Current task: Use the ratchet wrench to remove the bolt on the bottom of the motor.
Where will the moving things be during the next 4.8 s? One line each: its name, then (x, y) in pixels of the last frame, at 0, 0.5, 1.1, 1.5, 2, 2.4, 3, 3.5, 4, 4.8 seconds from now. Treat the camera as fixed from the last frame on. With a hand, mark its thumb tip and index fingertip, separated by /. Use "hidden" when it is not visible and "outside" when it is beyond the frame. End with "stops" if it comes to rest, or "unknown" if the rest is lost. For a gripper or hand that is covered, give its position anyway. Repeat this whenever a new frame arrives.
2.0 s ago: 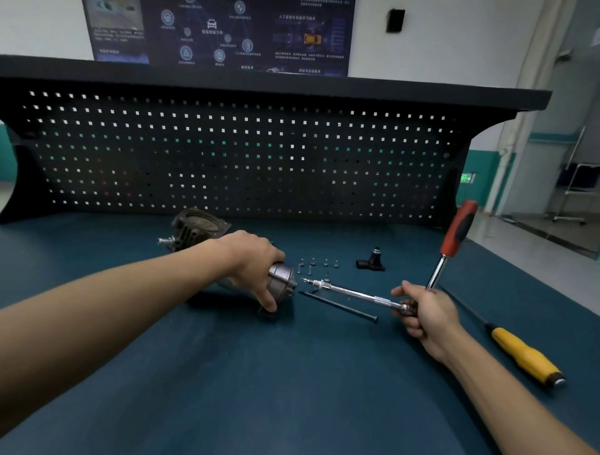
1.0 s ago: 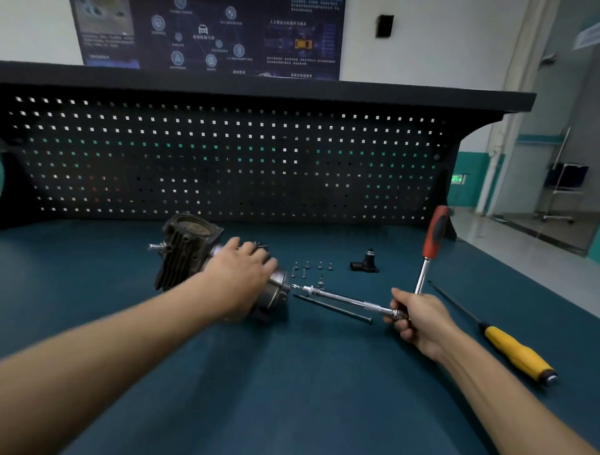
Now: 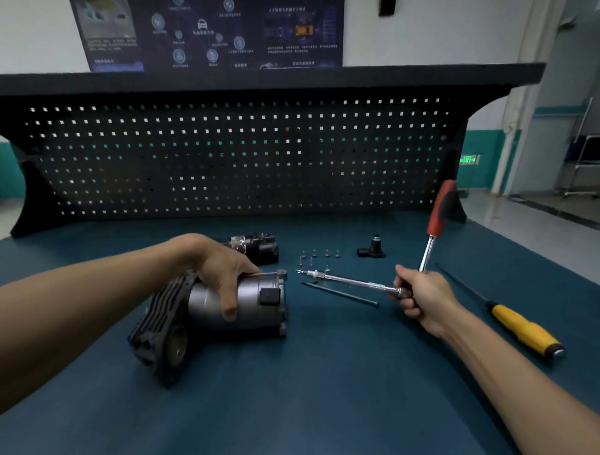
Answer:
silver motor with dark finned housing: (206, 308) (219, 312) (218, 306) (217, 296) stops
red-handled ratchet wrench with extension: (406, 292) (397, 284) (400, 278) (403, 280) (401, 279) (402, 280) (405, 271) (406, 268) (401, 269) (403, 277)
long motor bolt: (261, 274) (261, 274) (261, 274) (261, 274) (261, 274) (300, 270) (307, 272) (290, 269) (287, 271) (285, 279)
left hand: (222, 318)/(258, 298) (260, 289)/(288, 270) (289, 298)/(292, 263) (285, 296)/(297, 267) (285, 293)/(298, 266) (285, 294)/(298, 270) (288, 292)/(299, 269) (289, 282)/(301, 267) (288, 279)/(299, 264) (289, 275)/(299, 265)
right hand: (394, 268)/(396, 284) (386, 258)/(386, 276) (391, 252)/(390, 269) (396, 254)/(393, 270) (396, 254)/(393, 271) (397, 255)/(393, 272) (394, 245)/(400, 274) (382, 247)/(382, 280) (371, 261)/(375, 270) (390, 236)/(382, 276)

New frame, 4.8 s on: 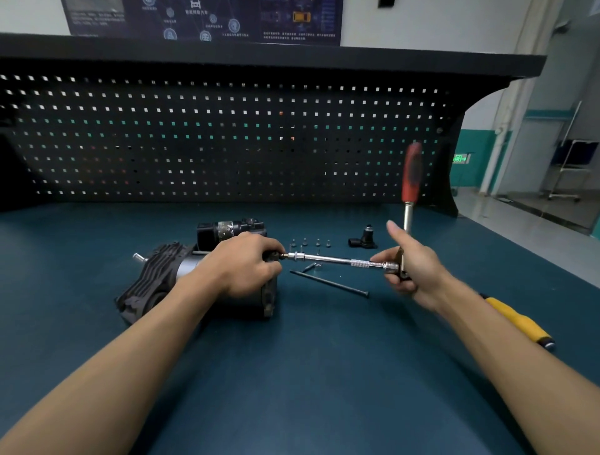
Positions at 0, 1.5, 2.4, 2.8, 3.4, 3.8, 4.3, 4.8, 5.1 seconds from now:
red-handled ratchet wrench with extension: (396, 266) (397, 264) (399, 256) (399, 266) (401, 253) (396, 258) (398, 259) (401, 256) (402, 256)
right hand: (384, 224)/(374, 265) (388, 225)/(373, 265) (369, 252)/(370, 258) (383, 232)/(369, 264) (372, 267)/(371, 247) (375, 237)/(372, 258) (387, 232)/(397, 266) (371, 267)/(371, 248) (366, 256)/(371, 255)

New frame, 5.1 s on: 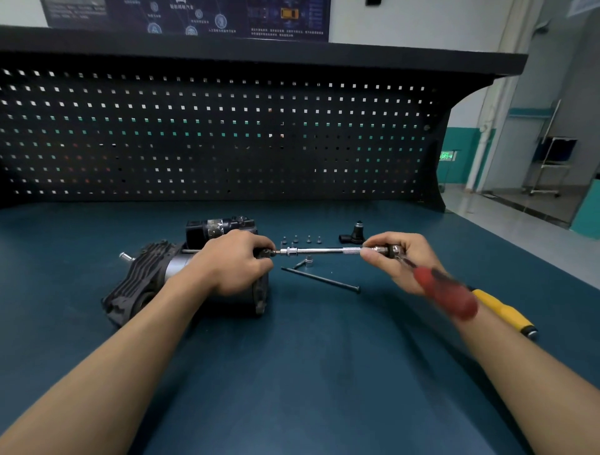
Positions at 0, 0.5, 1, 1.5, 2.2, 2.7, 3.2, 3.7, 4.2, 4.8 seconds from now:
red-handled ratchet wrench with extension: (392, 250) (388, 259) (391, 260) (389, 251) (388, 258) (391, 262) (388, 264) (389, 267) (391, 252) (388, 262)
right hand: (357, 251)/(361, 250) (377, 225)/(369, 257) (360, 264)/(364, 259) (368, 239)/(367, 255) (378, 230)/(365, 268) (361, 268)/(362, 260) (375, 224)/(363, 261) (363, 253)/(366, 262) (361, 256)/(361, 250) (369, 238)/(370, 267)

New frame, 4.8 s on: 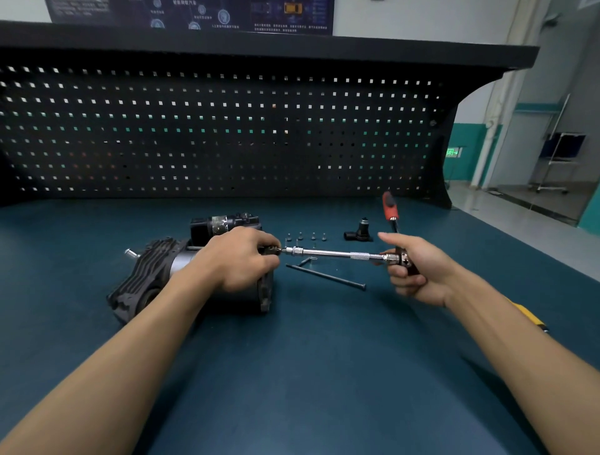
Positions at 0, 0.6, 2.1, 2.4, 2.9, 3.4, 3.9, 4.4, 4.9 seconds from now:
red-handled ratchet wrench with extension: (395, 259) (401, 249) (399, 252) (396, 257) (397, 256) (399, 254) (398, 259) (399, 257) (401, 248)
left hand: (274, 256)/(280, 251) (275, 259)/(285, 248) (277, 259)/(286, 247) (277, 259)/(285, 249) (275, 259)/(282, 253) (276, 259)/(289, 242) (276, 258)/(283, 252) stops
right hand: (375, 235)/(377, 264) (368, 255)/(368, 246) (365, 256)/(368, 253) (377, 223)/(373, 257) (387, 218)/(391, 261) (370, 262)/(365, 252) (389, 213)/(371, 258) (379, 234)/(382, 258) (371, 252)/(370, 241)

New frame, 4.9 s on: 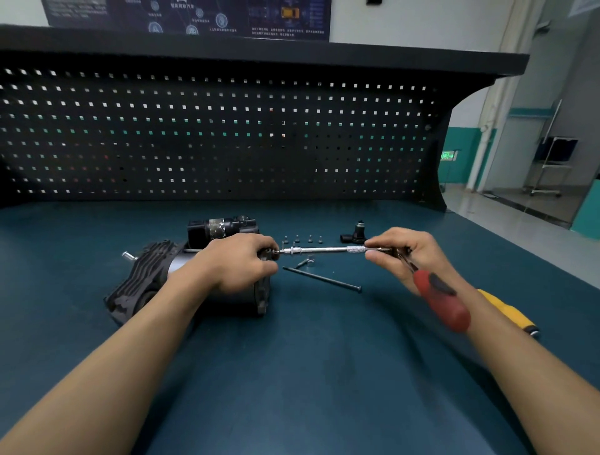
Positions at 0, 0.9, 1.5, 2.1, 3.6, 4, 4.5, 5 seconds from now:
red-handled ratchet wrench with extension: (396, 250) (392, 264) (395, 262) (392, 267) (392, 264) (390, 265) (396, 254) (406, 260)
left hand: (273, 262)/(279, 255) (272, 261)/(278, 256) (273, 264)/(284, 253) (273, 263)/(280, 254) (273, 264)/(279, 255) (272, 264)/(280, 254) (278, 261)/(282, 249) (271, 250)/(278, 254)
right hand: (367, 254)/(365, 244) (376, 241)/(377, 261) (364, 270)/(362, 261) (380, 226)/(368, 267) (377, 223)/(370, 262) (371, 246)/(368, 275) (368, 254)/(369, 255) (392, 232)/(389, 249)

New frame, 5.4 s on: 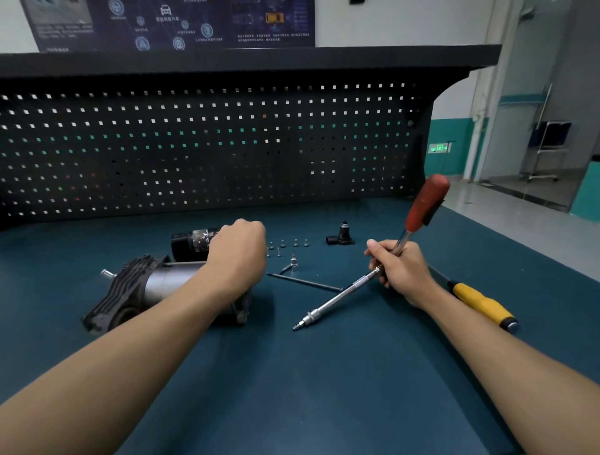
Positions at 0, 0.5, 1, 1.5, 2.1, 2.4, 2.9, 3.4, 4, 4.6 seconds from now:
long motor bolt: hidden hidden hidden hidden hidden (247, 261) (250, 261) hidden hidden (264, 262)
left hand: (243, 254)/(248, 253) (245, 259)/(258, 258) (251, 257)/(258, 256) (259, 258)/(253, 246) (273, 266)/(257, 252) (265, 272)/(256, 244) (265, 269)/(257, 258) (273, 253)/(249, 256) (270, 261)/(259, 252) (312, 265)/(330, 267)

